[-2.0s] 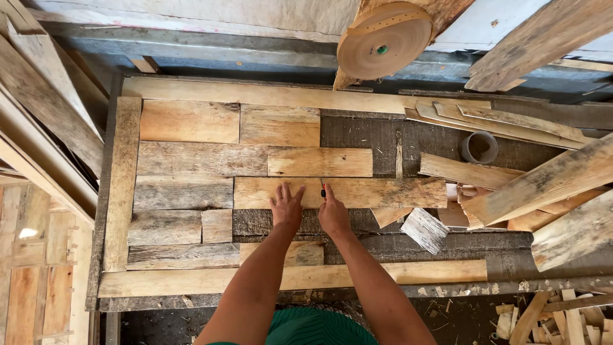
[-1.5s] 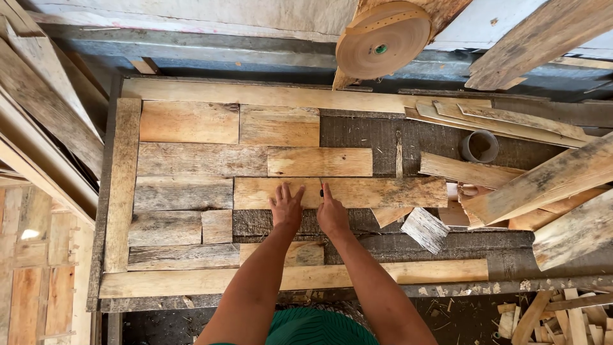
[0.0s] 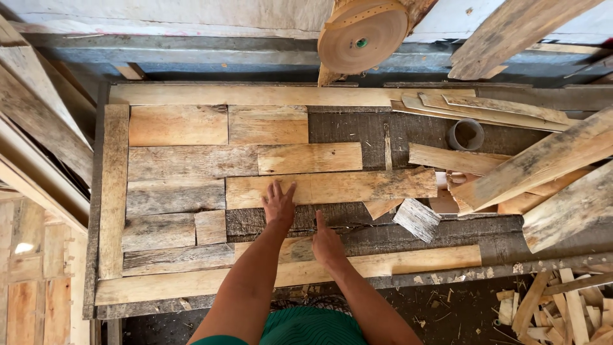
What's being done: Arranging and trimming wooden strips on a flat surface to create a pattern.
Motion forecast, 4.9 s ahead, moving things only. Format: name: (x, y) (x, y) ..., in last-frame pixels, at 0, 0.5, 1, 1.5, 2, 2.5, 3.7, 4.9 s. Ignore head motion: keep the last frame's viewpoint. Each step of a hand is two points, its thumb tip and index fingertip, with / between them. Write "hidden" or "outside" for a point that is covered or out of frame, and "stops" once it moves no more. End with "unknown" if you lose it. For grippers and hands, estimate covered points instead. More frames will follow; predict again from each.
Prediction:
red utility knife: (316, 221) (315, 192) (313, 187) (314, 209) (316, 217) (318, 222) (321, 215) (328, 235)
short pale wood strip: (268, 191) (268, 191) (268, 191) (268, 191) (268, 191) (268, 191) (268, 191) (298, 204)
left hand: (290, 204)/(293, 181) (296, 206)/(294, 182) (297, 205)/(294, 182) (297, 205)/(293, 182) (297, 205)/(293, 181) (295, 207)/(293, 183) (284, 207)/(280, 186) (284, 181)/(285, 184)
right hand: (315, 235)/(324, 211) (315, 205)/(323, 182) (315, 199)/(321, 179) (314, 227)/(321, 201) (314, 232)/(322, 208) (318, 234)/(324, 211) (318, 212)/(323, 199) (310, 172)/(322, 158)

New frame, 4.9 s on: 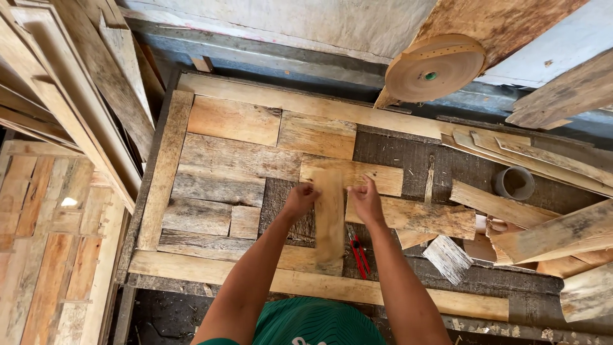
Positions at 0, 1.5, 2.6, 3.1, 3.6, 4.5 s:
short pale wood strip: (329, 217) (302, 201) (299, 201) (303, 201) (302, 200) (335, 221)
left hand: (320, 191)/(319, 194) (300, 217)/(296, 195) (300, 217)/(296, 195) (303, 218)/(297, 194) (307, 219)/(298, 195) (320, 197)/(320, 199)
right hand: (348, 188)/(362, 176) (309, 222)/(306, 189) (323, 201)/(321, 184) (356, 204)/(364, 195) (353, 204)/(355, 199) (348, 190)/(356, 178)

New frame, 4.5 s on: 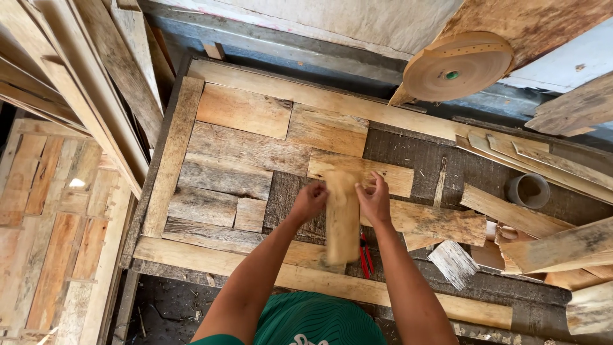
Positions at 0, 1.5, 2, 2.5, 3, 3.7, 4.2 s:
red utility knife: (366, 255) (366, 255) (366, 255) (366, 255) (366, 255) (378, 249) (345, 240)
short pale wood strip: (342, 217) (308, 193) (308, 191) (309, 193) stops
left hand: (327, 192)/(328, 194) (298, 205)/(298, 184) (298, 204)/(298, 183) (301, 207)/(300, 184) (300, 208)/(302, 186) (329, 243)/(333, 227) (298, 230)/(299, 216)
right hand: (357, 186)/(366, 174) (311, 213)/(310, 183) (311, 212)/(309, 184) (312, 211)/(309, 185) (371, 230)/(376, 224) (370, 248)/(379, 239) (339, 232)/(344, 226)

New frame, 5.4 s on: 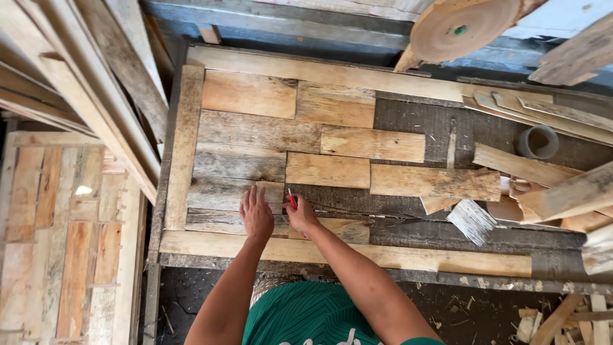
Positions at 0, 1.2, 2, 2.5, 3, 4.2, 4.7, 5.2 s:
red utility knife: (292, 200) (336, 176) (414, 212) (416, 224) (389, 209) (322, 196) stops
long dark-speckled wood strip: (435, 182) (435, 182) (440, 186) (440, 192) (394, 207) (327, 196) stops
small square wood piece: (270, 196) (317, 170) (320, 155) stops
left hand: (266, 203)/(261, 187) (290, 191)/(290, 179) (370, 204)/(369, 198) (368, 194)/(370, 198) (326, 192)/(326, 193) (291, 211)/(291, 193) stops
right hand: (287, 205)/(288, 198) (326, 176)/(330, 173) (419, 194)/(417, 197) (415, 207)/(412, 208) (372, 222)/(390, 198) (319, 214)/(321, 179) stops

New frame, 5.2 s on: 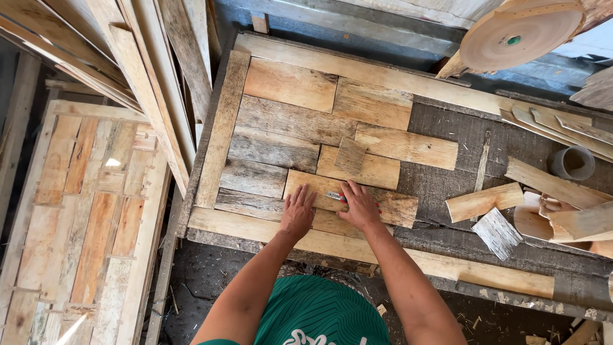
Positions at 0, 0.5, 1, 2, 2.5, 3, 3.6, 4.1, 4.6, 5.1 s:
red utility knife: (344, 199) (348, 200) (415, 212) (414, 208) (415, 211) (413, 217) (414, 216) (410, 216) (412, 216) (425, 217)
left hand: (312, 210)/(314, 191) (312, 212)/(315, 193) (323, 215)/(326, 191) (326, 215)/(327, 190) (340, 213)/(341, 190) (365, 210)/(369, 183) (362, 210)/(371, 188) stops
right hand: (338, 215)/(343, 182) (341, 214)/(350, 188) (408, 207)/(419, 202) (405, 207)/(414, 204) (407, 209)/(414, 206) (406, 214)/(411, 212) (406, 213)/(411, 211) (403, 214)/(409, 213) (406, 214)/(410, 213) (419, 212)/(423, 211)

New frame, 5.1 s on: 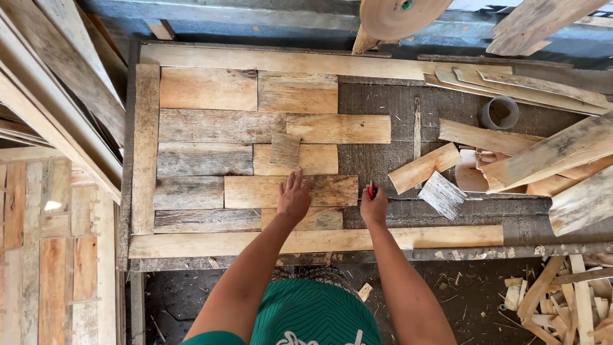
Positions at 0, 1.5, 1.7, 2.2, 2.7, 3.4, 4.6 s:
red utility knife: (372, 191) (310, 165) (306, 164) (308, 162) (329, 169) (370, 173) (365, 166)
small square wood piece: (285, 149) (286, 150) (287, 148) (286, 150) (303, 157) (349, 165) (346, 163)
left hand: (308, 197)/(311, 178) (283, 163)/(278, 149) (282, 166)/(279, 152) (280, 159)/(277, 149) (297, 160)/(297, 164) (328, 171)/(325, 161) (327, 177)/(332, 160)
right hand: (365, 187)/(369, 185) (301, 163)/(309, 159) (299, 162)/(305, 162) (298, 159)/(299, 162) (319, 166)/(320, 165) (361, 172)/(362, 170) (357, 168)/(361, 165)

